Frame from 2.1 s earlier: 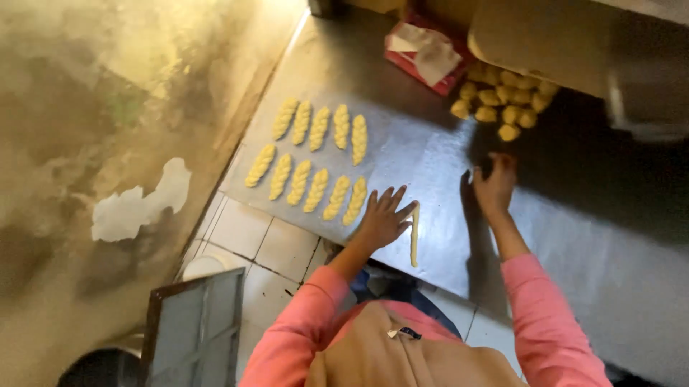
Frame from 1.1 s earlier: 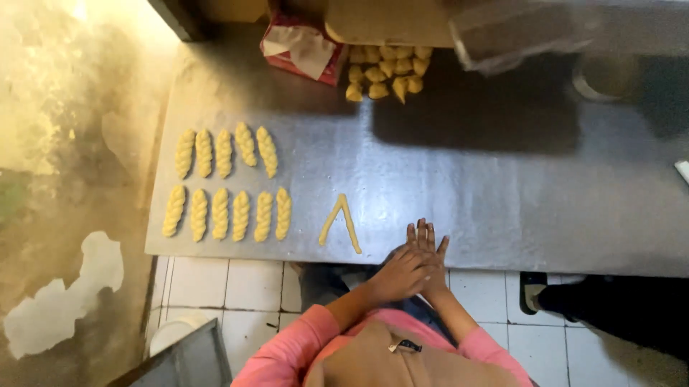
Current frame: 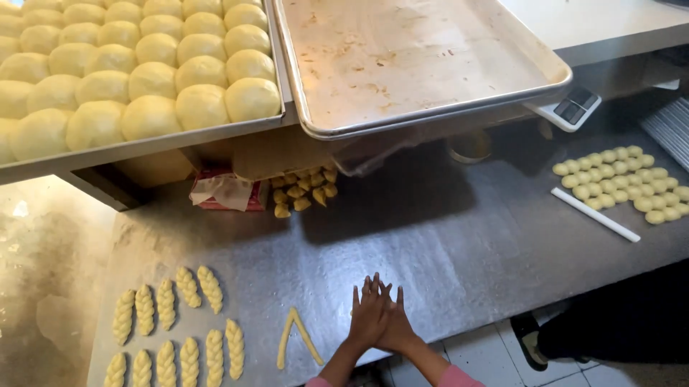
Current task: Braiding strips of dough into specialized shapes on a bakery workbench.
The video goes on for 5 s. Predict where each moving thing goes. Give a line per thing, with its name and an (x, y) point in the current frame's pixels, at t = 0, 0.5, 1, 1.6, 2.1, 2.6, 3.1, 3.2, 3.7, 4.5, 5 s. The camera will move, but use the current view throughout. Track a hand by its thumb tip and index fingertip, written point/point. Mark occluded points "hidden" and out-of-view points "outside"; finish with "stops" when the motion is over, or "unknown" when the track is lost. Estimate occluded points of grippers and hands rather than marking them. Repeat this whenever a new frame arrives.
joined dough strands forming a braid: (296, 331) (296, 331) (296, 331) (296, 331) (296, 331) (296, 331) (279, 325) (279, 327) (278, 316) (267, 301) (276, 310)
single piece of yellow dough: hidden hidden hidden (371, 312) (371, 316) (280, 330) (276, 328) (279, 325) (272, 313) hidden hidden
left hand: (392, 306)/(390, 284) (384, 330)/(371, 295) (380, 299)/(364, 272) (372, 326)/(361, 300) (352, 327)/(353, 319) (302, 361)/(293, 357) (284, 362)/(281, 355) (279, 354)/(273, 345) (262, 321)/(261, 317) (262, 303)/(263, 298) (281, 345)/(285, 338)
right hand: (357, 329)/(365, 285) (364, 345)/(371, 302) (377, 304)/(375, 279) (373, 319)/(382, 293) (384, 311)/(388, 306) (294, 313)/(295, 297) (286, 311)/(285, 294) (290, 312)/(290, 291) (320, 307)/(320, 309) (285, 313)/(285, 297) (292, 320)/(301, 300)

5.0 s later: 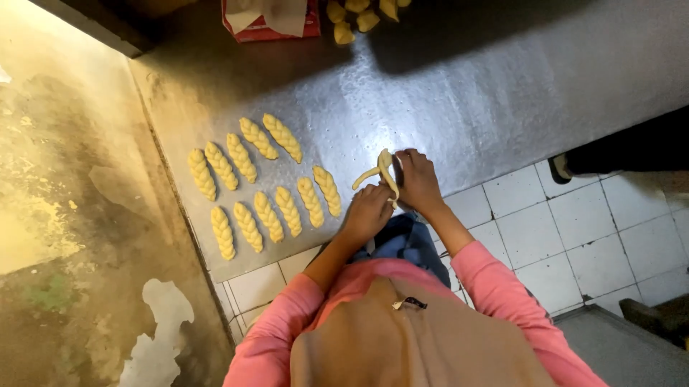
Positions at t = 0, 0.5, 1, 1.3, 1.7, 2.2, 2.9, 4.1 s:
left hand: (390, 204)/(393, 198) (400, 203)/(403, 193) (414, 229)/(406, 222) (360, 190)/(359, 171) (375, 188)/(372, 182) (398, 214)/(396, 196) (371, 195)/(370, 192) (382, 210)/(378, 197)
right hand: (388, 179)/(396, 158) (411, 162)/(411, 164) (385, 185)/(386, 178) (379, 208)/(376, 189) (384, 194)/(380, 171) (403, 178)/(403, 176) (381, 211)/(386, 199) (389, 208)/(392, 204)

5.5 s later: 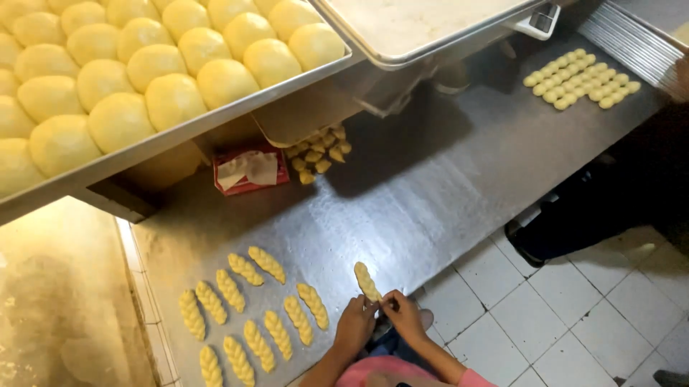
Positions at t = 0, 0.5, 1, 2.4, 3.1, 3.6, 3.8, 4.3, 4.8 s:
joined dough strands forming a braid: (367, 283) (370, 288) (372, 288) (366, 284) (365, 284) (360, 283) (346, 278) (296, 254) (293, 252)
left hand: (371, 318)/(378, 304) (375, 324)/(380, 314) (372, 313)/(371, 307) (374, 331)/(375, 318) (353, 264)/(357, 256) (351, 265)/(353, 266) (332, 257)/(333, 254) (267, 242)/(258, 234) (256, 308)/(237, 289)
right hand: (384, 308)/(384, 303) (384, 309)/(385, 306) (380, 319)/(380, 316) (378, 325)/(374, 311) (374, 312)/(380, 292) (368, 303)/(374, 293) (359, 296)/(361, 283) (312, 277)/(316, 259) (354, 281)/(352, 274)

